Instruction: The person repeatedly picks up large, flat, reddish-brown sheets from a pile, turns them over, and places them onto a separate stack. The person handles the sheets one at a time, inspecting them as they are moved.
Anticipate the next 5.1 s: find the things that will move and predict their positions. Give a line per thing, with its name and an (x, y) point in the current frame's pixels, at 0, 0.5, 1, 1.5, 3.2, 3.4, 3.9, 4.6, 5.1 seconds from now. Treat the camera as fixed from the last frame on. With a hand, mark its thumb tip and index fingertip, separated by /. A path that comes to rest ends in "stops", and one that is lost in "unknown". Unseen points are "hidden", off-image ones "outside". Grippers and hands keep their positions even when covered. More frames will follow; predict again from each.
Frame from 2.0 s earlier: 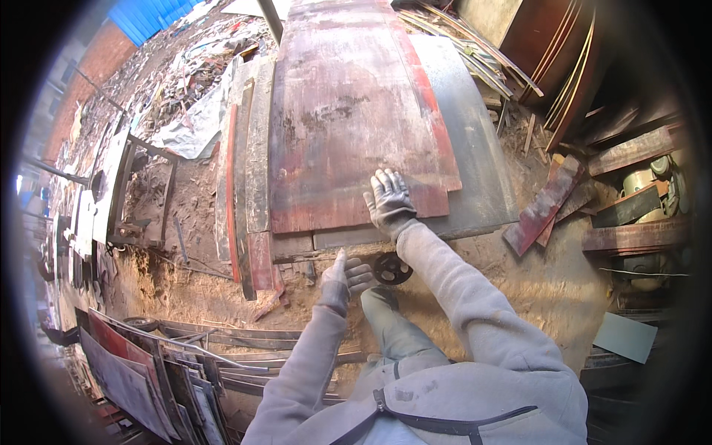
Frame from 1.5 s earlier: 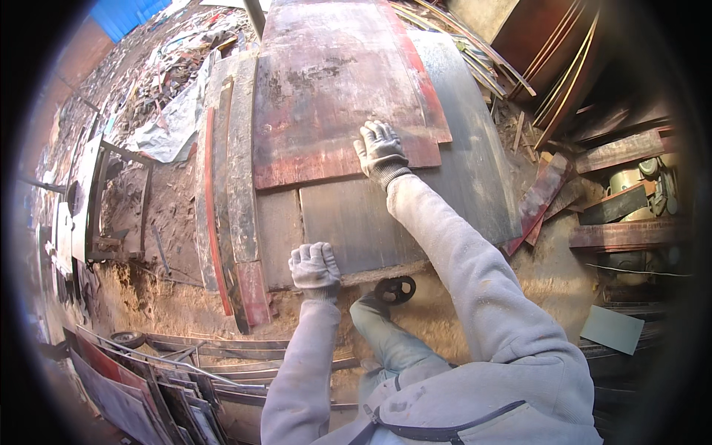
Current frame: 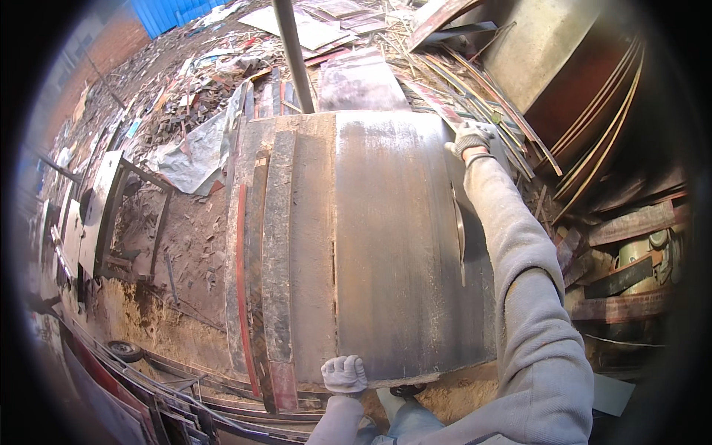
narrow red plywood strip: (436, 108) (431, 124) (371, 359) (343, 432) hidden hidden hidden hidden hidden
faded purple-gray plywood sheet: (87, 403) (87, 403) (87, 403) (87, 403) (129, 397) (129, 407) outside outside outside
left hand: (359, 360)/(356, 360) (369, 358)/(364, 358) (372, 430)/(384, 417) outside outside outside outside outside outside
right hand: (446, 143)/(466, 122) (451, 149)/(460, 152) outside outside/(332, 441) outside (262, 442)/(271, 441) (250, 427)/(260, 420) outside outside

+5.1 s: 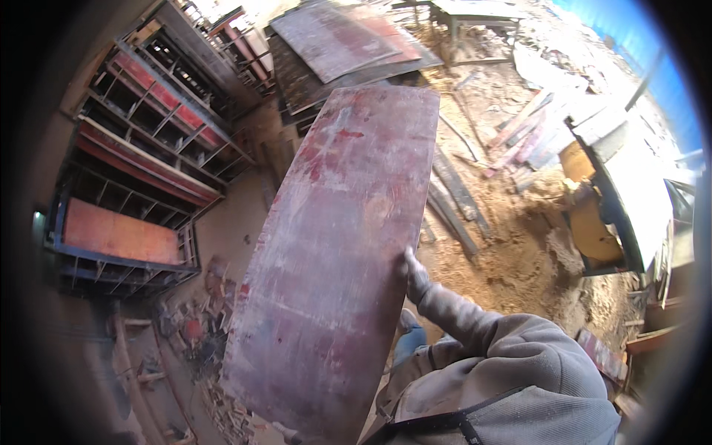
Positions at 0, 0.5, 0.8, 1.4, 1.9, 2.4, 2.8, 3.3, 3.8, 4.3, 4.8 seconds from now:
faded purple-gray plywood sheet: (334, 245) (488, 212) (522, 234) (531, 223) (547, 207) (561, 196) (570, 184) (575, 178) (593, 172) (607, 171) (616, 162)
left hand: (273, 408)/(281, 405) (307, 337)/(310, 337) (342, 328)/(348, 329) (376, 312)/(375, 317) (411, 294)/(386, 305) (436, 279)/(411, 294) (453, 263)/(439, 276) (471, 250)/(454, 268) (538, 224)/(541, 236) (536, 207)/(536, 217) (563, 189)/(563, 199)
right hand: (407, 251)/(394, 259) (523, 283)/(504, 281) (557, 288)/(539, 282) (563, 269)/(545, 273) (574, 252)/(558, 262) (592, 237)/(578, 249) (600, 225)/(586, 237) (573, 251)/(562, 266) (602, 229)/(594, 245) (576, 271)/(586, 273) (603, 250)/(611, 250)

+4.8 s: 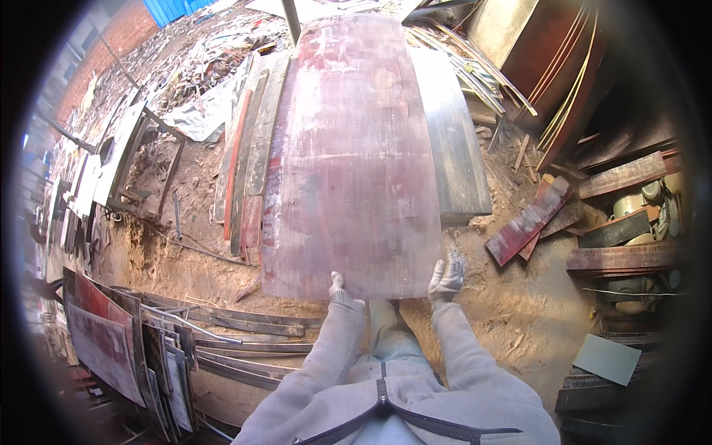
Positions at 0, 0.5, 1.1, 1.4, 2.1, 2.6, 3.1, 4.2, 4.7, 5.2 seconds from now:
faded purple-gray plywood sheet: (354, 139) (346, 124) (354, 124) (351, 105) (349, 69) (339, 41) (339, 41) hidden hidden hidden
narrow purple-gray plywood strip: hidden hidden hidden (417, 104) (415, 71) (408, 74) (403, 130) (230, 234) (206, 250) hidden
gray plywood sheet with red patch: (102, 347) (102, 347) (102, 347) (102, 347) (102, 347) (102, 347) (102, 347) (102, 347) (102, 347) (112, 363)
left hand: (333, 272)/(347, 267) (352, 225)/(357, 238) (359, 206)/(353, 189) (359, 173)/(354, 157) (360, 108)/(355, 97) (340, 133)/(331, 127) (401, 244)/(401, 244) (242, 377)/(237, 378) (211, 426)/(217, 431) (171, 394)/(183, 401)
right hand: (441, 264)/(450, 251) (437, 203)/(445, 193) (441, 233)/(446, 209) (442, 203)/(443, 181) (436, 139)/(434, 124) (431, 129)/(437, 126) (410, 232)/(406, 242) (285, 230)/(281, 225) (249, 327)/(257, 330) (166, 327)/(168, 313)

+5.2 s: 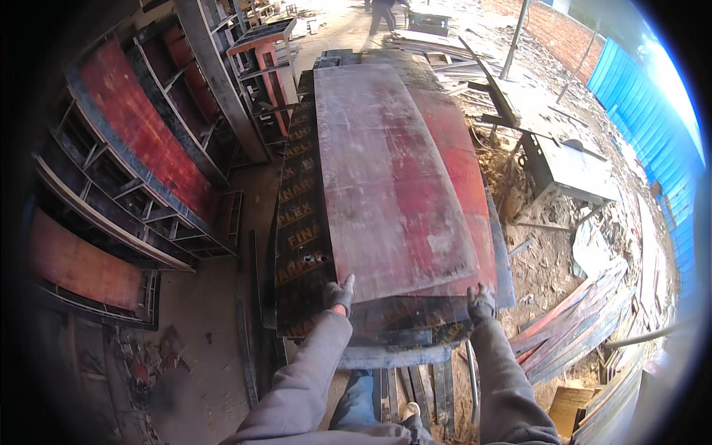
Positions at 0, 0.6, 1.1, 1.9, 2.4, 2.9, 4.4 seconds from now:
gray plywood sheet with red patch: (384, 172) (395, 209) (394, 376) outside outside outside outside
left hand: (352, 279)/(336, 288) (352, 349)/(360, 351) (286, 438)/(297, 435) outside outside outside outside
right hand: (472, 290)/(482, 286) (493, 285)/(494, 293) (468, 422)/(460, 425) outside outside outside outside

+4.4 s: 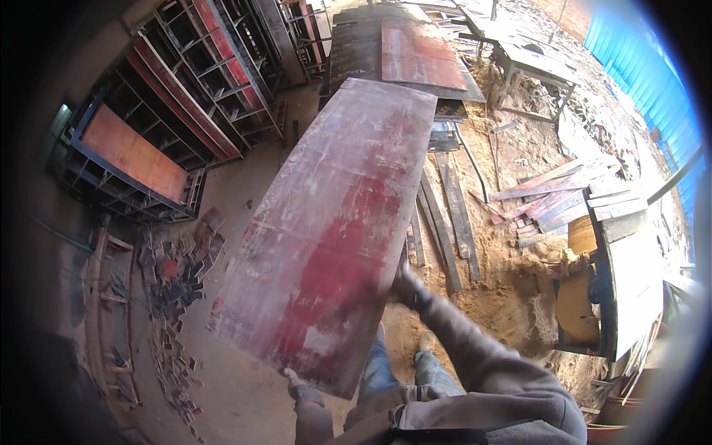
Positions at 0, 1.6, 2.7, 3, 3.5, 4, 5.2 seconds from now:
gray plywood sheet with red patch: (334, 222) (522, 276) (561, 261) (573, 258) (587, 258) (603, 256) (634, 245)
left hand: (284, 370)/(307, 362) (336, 318)/(338, 318) (415, 312)/(388, 318) (453, 309)/(427, 317) (499, 304)/(483, 315) (532, 305)/(516, 319) (603, 267)/(597, 265)
right hand: (396, 268)/(378, 273) (536, 336)/(523, 329) (573, 316)/(555, 321) (590, 309)/(574, 313) (583, 320)/(570, 323) (521, 342)/(541, 351) (589, 322)/(599, 322)

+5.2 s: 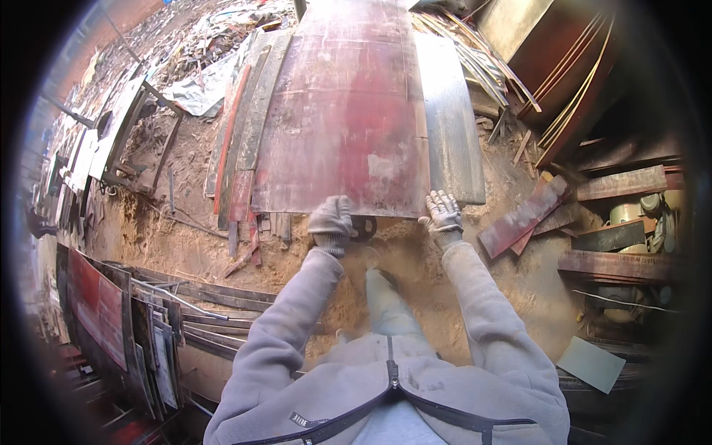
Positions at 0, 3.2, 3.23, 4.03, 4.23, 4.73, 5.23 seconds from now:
narrow mottled red plywood strip: (416, 100) (356, 294) (346, 307) (168, 262) (168, 262) hidden hidden
left hand: (352, 202)/(345, 201) (341, 414)/(326, 409) (337, 422)/(321, 418) (242, 389)/(243, 380) (240, 415)/(249, 414) (246, 419)/(248, 415) (163, 380)/(161, 387)
right hand: (422, 221)/(430, 199) (348, 270)/(347, 273) (334, 290)/(336, 288) (239, 223)/(243, 237) (264, 292)/(276, 302) (239, 317)/(243, 316) (151, 290)/(156, 277)

